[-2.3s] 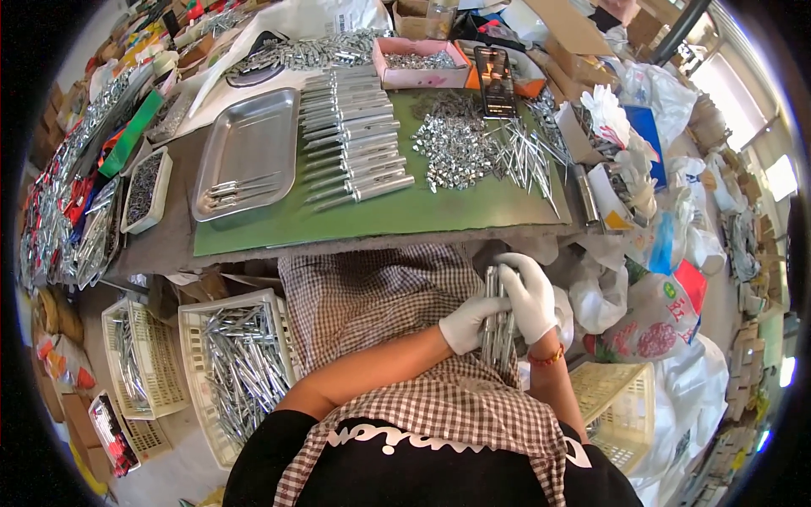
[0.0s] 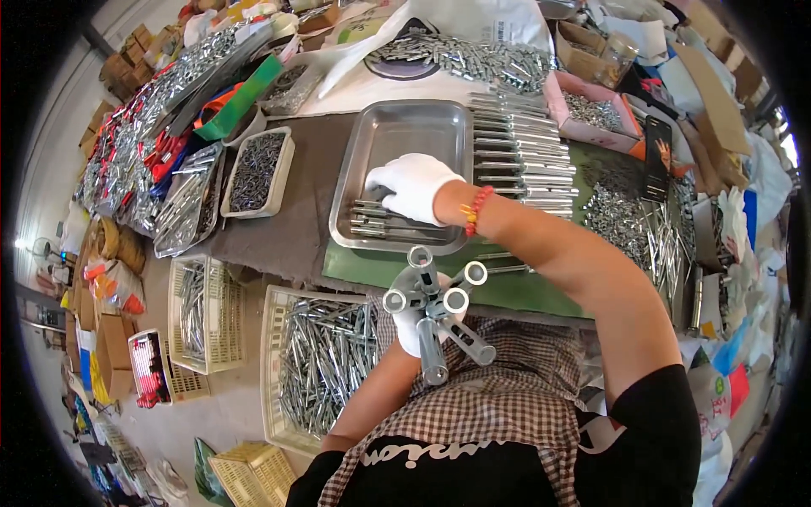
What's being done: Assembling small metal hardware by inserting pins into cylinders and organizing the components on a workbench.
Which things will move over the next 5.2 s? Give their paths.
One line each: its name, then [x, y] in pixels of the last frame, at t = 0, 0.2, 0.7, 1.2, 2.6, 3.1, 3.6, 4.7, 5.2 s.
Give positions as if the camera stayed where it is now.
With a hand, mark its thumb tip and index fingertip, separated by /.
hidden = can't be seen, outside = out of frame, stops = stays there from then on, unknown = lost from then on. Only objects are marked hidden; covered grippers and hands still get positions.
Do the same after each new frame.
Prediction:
bundle of hollow metal tubes: [436, 311] [448, 316] [422, 303] [448, 302] [443, 306] [425, 309] [432, 305] [448, 304] [461, 308]
thin rod with cylinder head: [370, 204] [375, 201] [385, 168] [552, 156] hidden hidden hidden hidden hidden
thin rod with cylinder head: [384, 213] [384, 213] [384, 213] [384, 213] [380, 192] [375, 161] [551, 216] hidden hidden
left hand: [413, 270]/[441, 280] [437, 284]/[448, 286] [394, 265]/[403, 289] [412, 264]/[433, 275] [402, 266]/[429, 263] [407, 263]/[422, 274] [396, 264]/[419, 268] [415, 265]/[440, 269] [435, 273]/[452, 259]
right hand: [387, 199]/[377, 188] [391, 192]/[378, 186] [388, 179]/[382, 166] [557, 156]/[534, 103] [387, 185]/[383, 175] [388, 175]/[385, 160] [554, 225]/[545, 170] [448, 185]/[434, 167] [390, 212]/[382, 202]

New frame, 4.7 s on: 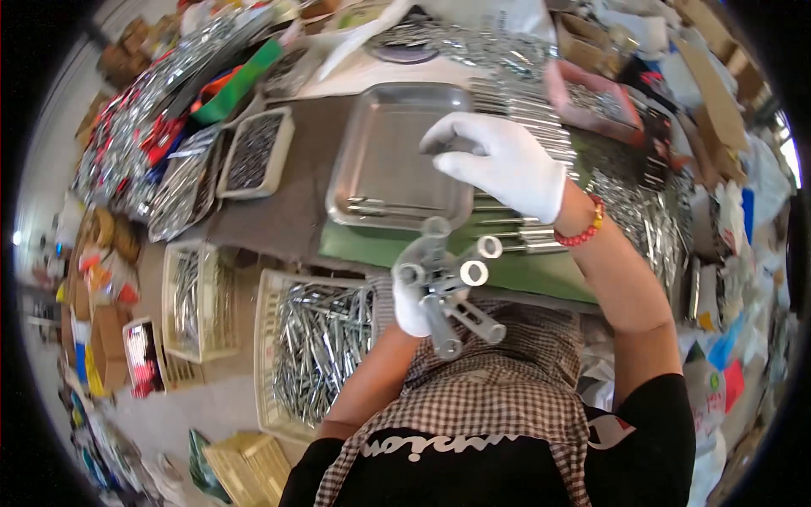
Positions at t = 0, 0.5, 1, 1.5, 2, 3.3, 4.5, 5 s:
bundle of hollow metal tubes: [444, 286] [457, 291] [457, 283] [456, 281] [430, 304] [467, 304] [437, 270] [415, 268]
thin rod with cylinder head: [383, 203] [372, 201] [394, 136] [445, 212] [408, 237] hidden hidden hidden
thin rod with cylinder head: [383, 212] [383, 212] [383, 212] [383, 212] [383, 212] [368, 216] [509, 199] [468, 211]
left hand: [409, 246]/[435, 251] [430, 255]/[447, 242] [420, 249]/[439, 240] [457, 262]/[443, 229] [391, 253]/[417, 240] [453, 286]/[447, 271] [448, 266]/[417, 227] [397, 251]/[410, 227]
right hand: [444, 162]/[429, 146] [384, 194]/[376, 185] [398, 149]/[390, 128] [461, 229]/[438, 192] [423, 253]/[407, 226] [381, 209]/[376, 199] [525, 204]/[507, 164] [480, 229]/[464, 211]

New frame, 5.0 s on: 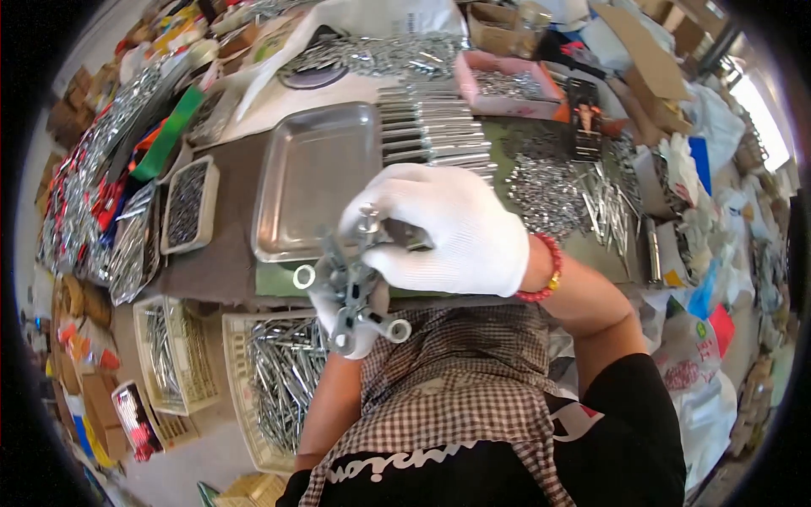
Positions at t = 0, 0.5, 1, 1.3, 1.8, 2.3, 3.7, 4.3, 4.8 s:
bundle of hollow metal tubes: [347, 289] [348, 294] [330, 288] [351, 287] [455, 272] [522, 243] [435, 102] [443, 71] [438, 86]
thin rod with cylinder head: [367, 231] [365, 255] hidden hidden hidden hidden hidden hidden hidden
left hand: [325, 276]/[337, 249] [323, 269]/[335, 243] [318, 281]/[322, 260] [376, 288]/[367, 262] [484, 300]/[436, 258] [514, 276]/[510, 239] [431, 117]/[423, 102] [446, 90]/[433, 82] [427, 75]/[422, 78]
right hand: [385, 245]/[364, 231] [382, 271]/[363, 253] [377, 369]/[356, 311] [354, 350]/[353, 329] [563, 274]/[562, 193] [521, 273]/[533, 204] [563, 279]/[576, 237] stops

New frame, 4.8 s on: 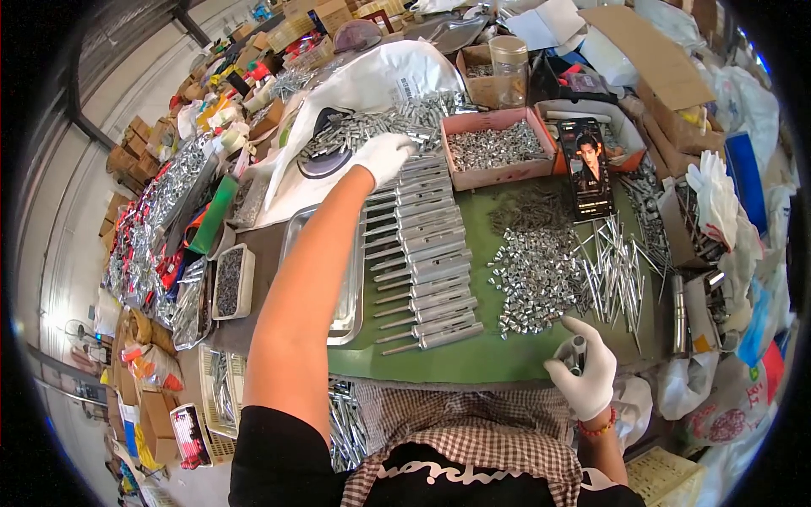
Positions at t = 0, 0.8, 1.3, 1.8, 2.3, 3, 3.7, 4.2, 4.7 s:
hollow metal tube: [577, 346] [577, 345] [579, 344] [659, 224] [649, 232] [650, 289] [645, 295] stops
hollow metal tube: [573, 365] [571, 370] [570, 361] [659, 225] [655, 218] [650, 241] stops
left hand: [414, 152]/[415, 152] [416, 142]/[414, 136] [507, 296]/[515, 285] [531, 353]/[555, 330] [514, 365]/[522, 348] [521, 365]/[526, 357] [527, 369]/[534, 357] [529, 367]/[536, 356] [534, 369]/[540, 357]
right hand: [554, 363]/[568, 321] [546, 368]/[564, 325] [547, 359]/[565, 318] [646, 229]/[662, 208] [638, 247]/[647, 241] [664, 282]/[665, 272] [596, 354]/[594, 347] [587, 348]/[586, 341] [588, 312]/[591, 309]

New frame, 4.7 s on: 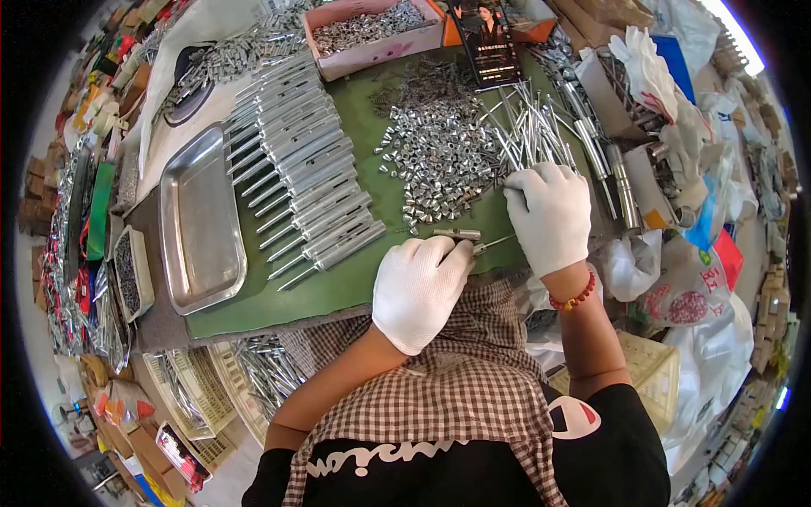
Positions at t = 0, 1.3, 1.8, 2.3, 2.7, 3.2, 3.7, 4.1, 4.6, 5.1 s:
short slotted metal cylinder: [476, 250] hidden [477, 248] [472, 237] [467, 227] [458, 225] stops
short slotted metal cylinder: [457, 233] [457, 233] [457, 233] [466, 231] [511, 237] [476, 250] stops
thin metal rod: [499, 241] hidden [490, 243] [499, 233] [507, 223] [500, 209] stops
thin metal rod: hidden hidden hidden hidden hidden hidden hidden [556, 228] [498, 241] [495, 244]
left hand: [464, 267]/[468, 250] [462, 269]/[461, 258] [462, 266]/[464, 250] [465, 263]/[466, 251] [467, 243]/[470, 220] [464, 260]/[467, 243] [463, 260]/[465, 245] stops
right hand: [515, 191]/[518, 186] [490, 256]/[479, 240] [509, 239]/[499, 225] [490, 227]/[493, 220] [527, 242]/[531, 224] [548, 173]/[557, 175] [564, 162]/[571, 163] [559, 228]/[549, 209] [520, 245]/[511, 234] [511, 242]/[507, 235]

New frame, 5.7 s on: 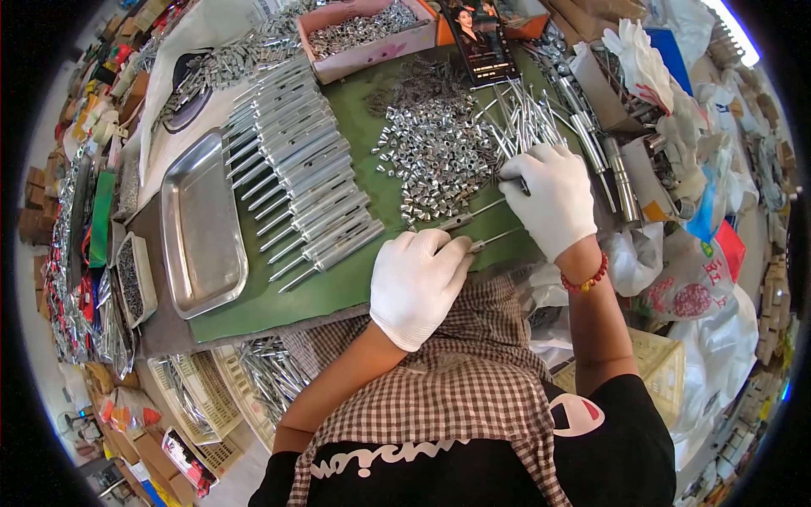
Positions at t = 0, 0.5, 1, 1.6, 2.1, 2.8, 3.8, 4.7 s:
hollow metal tube: [589, 143] [589, 143] [589, 143] [589, 143] [589, 143] [594, 150] [427, 282] [425, 309]
hollow metal tube: [574, 100] [574, 100] [574, 100] [574, 100] [574, 100] [574, 100] [562, 99] [459, 266]
left hand: [464, 260]/[464, 248] [465, 259]/[464, 247] [464, 259]/[464, 245] [460, 260]/[458, 249] [462, 253]/[461, 242] [456, 272]/[465, 254] [441, 272]/[450, 262] [437, 298]/[454, 238]
right hand: [513, 181]/[515, 179] [523, 179]/[518, 175] [499, 241]/[491, 225] [491, 258]/[477, 232] [542, 223]/[531, 195] [601, 174]/[604, 152] [569, 117]/[573, 105] [456, 294]/[467, 258]

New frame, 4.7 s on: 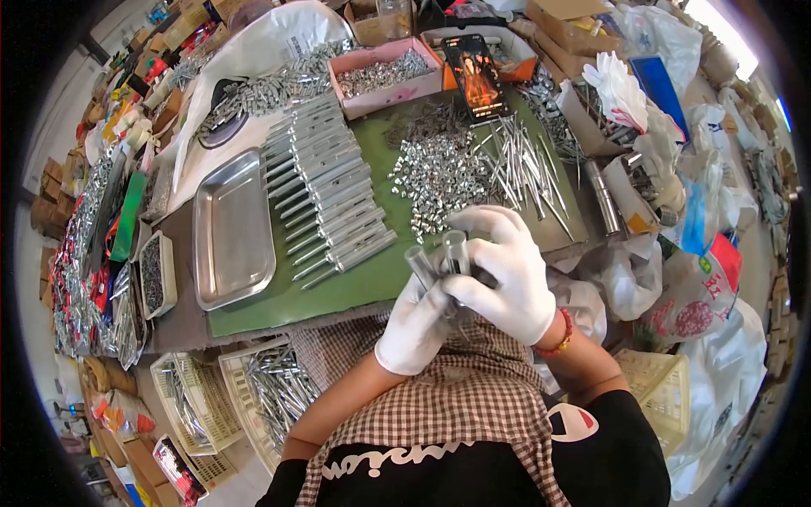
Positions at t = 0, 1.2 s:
hollow metal tube: [426, 273] [392, 305]
hollow metal tube: [456, 262] [430, 289]
left hand: [438, 284]/[454, 246] [425, 313]/[430, 290]
right hand: [453, 283]/[463, 256] [540, 226]/[543, 174]

